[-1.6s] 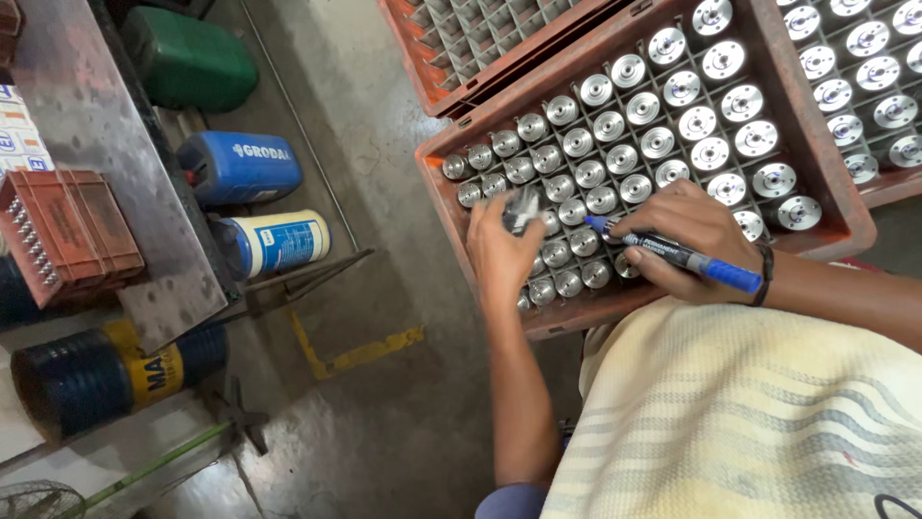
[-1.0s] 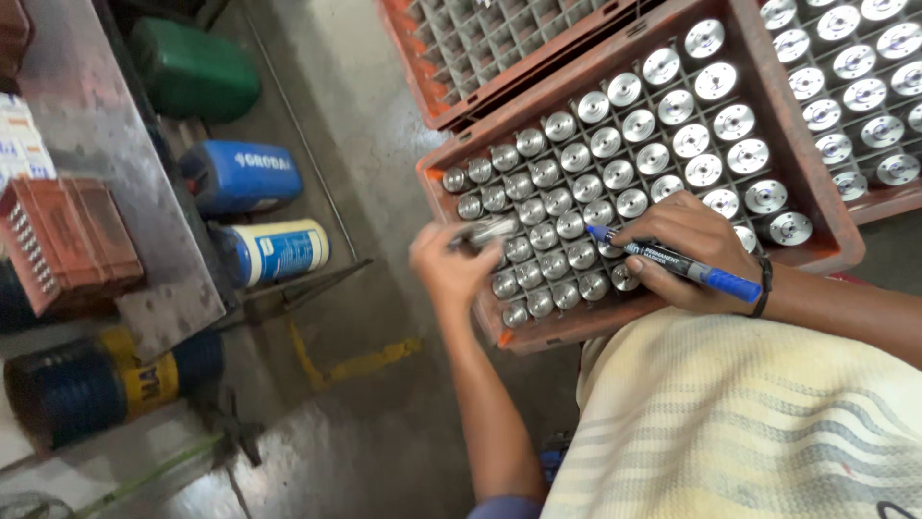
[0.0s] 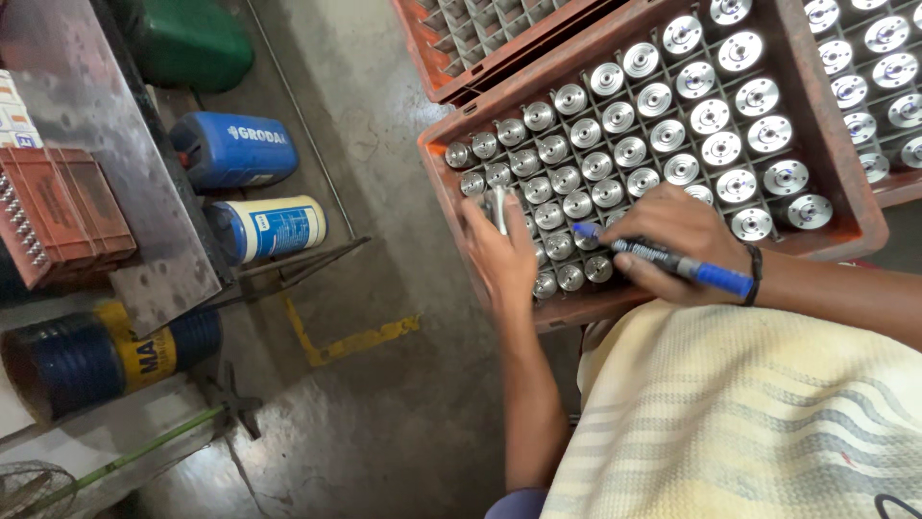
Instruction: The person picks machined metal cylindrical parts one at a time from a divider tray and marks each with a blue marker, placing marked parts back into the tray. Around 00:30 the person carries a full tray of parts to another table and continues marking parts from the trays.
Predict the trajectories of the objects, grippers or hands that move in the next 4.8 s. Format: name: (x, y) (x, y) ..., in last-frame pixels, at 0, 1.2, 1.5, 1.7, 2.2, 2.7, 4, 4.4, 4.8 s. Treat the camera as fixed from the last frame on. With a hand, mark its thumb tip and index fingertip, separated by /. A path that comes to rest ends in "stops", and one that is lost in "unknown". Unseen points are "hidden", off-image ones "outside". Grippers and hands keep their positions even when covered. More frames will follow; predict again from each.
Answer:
blue marker: (663, 258) (656, 279) (664, 255) (662, 258) (639, 293) (654, 281) (654, 267) (637, 279) (654, 248)
machined metal cylinder: hidden (551, 224) (482, 215) stops
machined metal cylinder: (473, 183) (473, 183) (473, 183) (473, 183) (493, 209) (556, 218) (474, 186) stops
machined metal cylinder: (498, 174) (498, 174) (498, 174) (498, 174) (498, 174) (498, 174) (549, 211) (530, 217) (516, 199)
left hand: (520, 205)/(497, 196) (545, 209)/(541, 191) (496, 215)/(475, 205) (487, 208)/(467, 195) (460, 199)/(485, 175) (553, 199)/(548, 188) (522, 193)/(542, 184) (512, 193)/(509, 177) (500, 158)/(467, 138)
right hand: (620, 257)/(611, 241) (619, 276)/(605, 265) (621, 256)/(609, 239) (624, 258)/(609, 241) (609, 291)/(592, 275) (620, 279)/(607, 265) (621, 270)/(601, 254) (613, 274)/(594, 258) (624, 252)/(607, 231)

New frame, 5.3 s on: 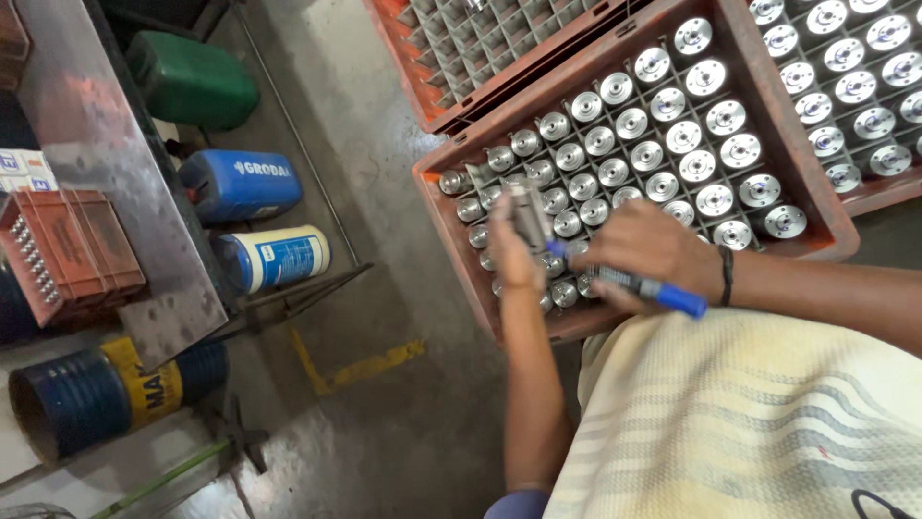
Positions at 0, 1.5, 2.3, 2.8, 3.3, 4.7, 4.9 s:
blue marker: (628, 278) (626, 289) (635, 268) (684, 234) (895, 216) (903, 218) (921, 202)
machined metal cylinder: (529, 216) (482, 169) stops
machined metal cylinder: (451, 182) (471, 227) (468, 204) (439, 190) (452, 181) stops
machined metal cylinder: hidden hidden hidden hidden (665, 216) (694, 218) (697, 225)
left hand: (499, 196)/(521, 180) (434, 218)/(460, 198) (479, 198)/(458, 189) (456, 174)/(445, 175) (694, 208)/(664, 196) (712, 232)/(681, 200) (723, 213)/(696, 195)
right hand: (596, 285)/(582, 269) (601, 290)/(582, 273) (605, 274)/(589, 256) (647, 235)/(634, 212) (834, 207)/(820, 185) (849, 207)/(832, 181) (863, 197)/(844, 173)

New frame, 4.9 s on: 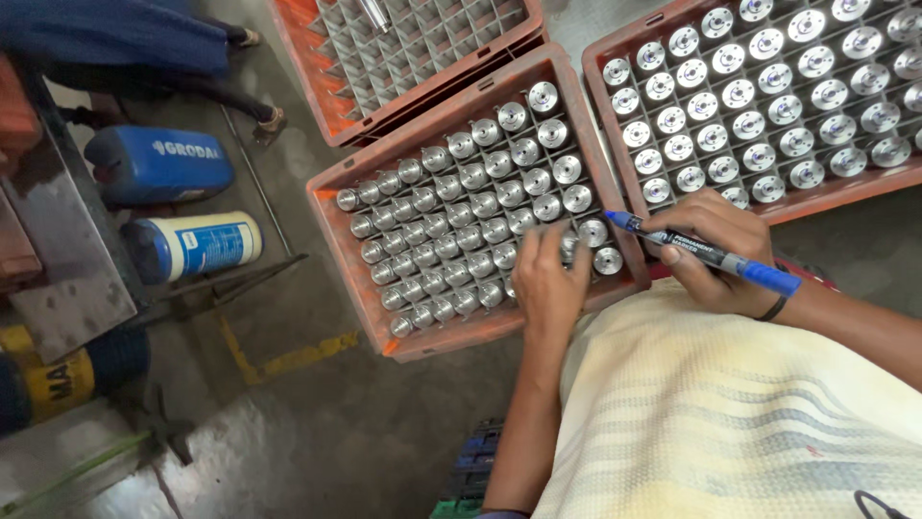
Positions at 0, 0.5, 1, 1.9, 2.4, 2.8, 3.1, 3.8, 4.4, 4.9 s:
blue marker: (702, 252) (700, 255) (660, 284) (699, 250) (672, 263) (674, 268) (691, 253) (677, 266) (694, 257) (669, 273)
machined metal cylinder: (592, 232) (539, 236) (563, 240) (593, 233) stops
machined metal cylinder: (546, 208) hidden hidden (527, 220) (559, 220) (530, 216) hidden hidden (547, 206) (547, 206)
machined metal cylinder: (576, 198) (576, 198) (576, 198) (576, 198) (576, 198) (576, 198) (576, 198) (566, 221) (576, 205) (576, 195)
machined metal cylinder: (536, 182) (536, 182) (536, 182) (536, 182) (536, 182) (536, 182) (536, 182) (536, 182) (536, 182) (512, 192)
left hand: (585, 241)/(566, 224) (554, 242)/(551, 208) (540, 212)/(547, 197) (538, 219)/(514, 199) (537, 200)/(553, 189) (552, 210)/(534, 201) (585, 212)/(554, 191) (547, 199)/(562, 189) (568, 210)/(534, 190) (492, 176)/(484, 160)
right hand: (666, 244)/(655, 223) (661, 253)/(646, 235) (633, 287)/(618, 271) (658, 244)/(646, 225) (634, 262)/(620, 242) (637, 266)/(623, 250) (651, 250)/(640, 232) (636, 265)/(624, 245) (655, 253)/(646, 234) (631, 268)/(621, 252)

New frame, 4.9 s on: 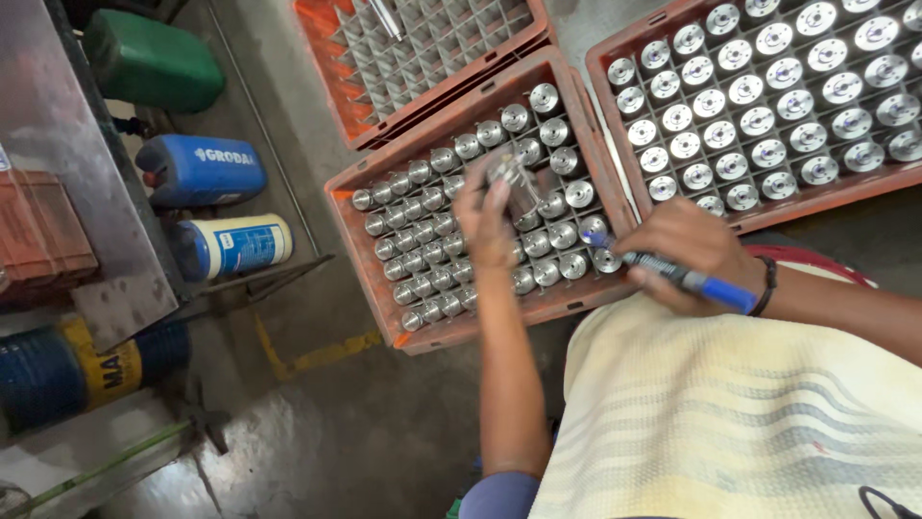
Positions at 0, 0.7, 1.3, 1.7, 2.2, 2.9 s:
blue marker: (670, 270) (661, 262) (687, 236) (645, 262) (661, 263) (666, 259)
machined metal cylinder: (514, 190) (563, 209) hidden hidden hidden hidden
machined metal cylinder: (563, 160) (563, 160) (553, 172) (568, 197) (554, 194) (571, 162)
left hand: (498, 175)/(492, 160) (550, 189)/(559, 171) (565, 178)/(539, 159) (543, 172)/(579, 168) (565, 175)/(561, 174) (507, 149)/(523, 129)
right hand: (632, 265)/(621, 248) (630, 265)/(615, 248) (647, 235)/(638, 216) (616, 259)/(604, 242) (630, 264)/(616, 246) (635, 254)/(621, 236)

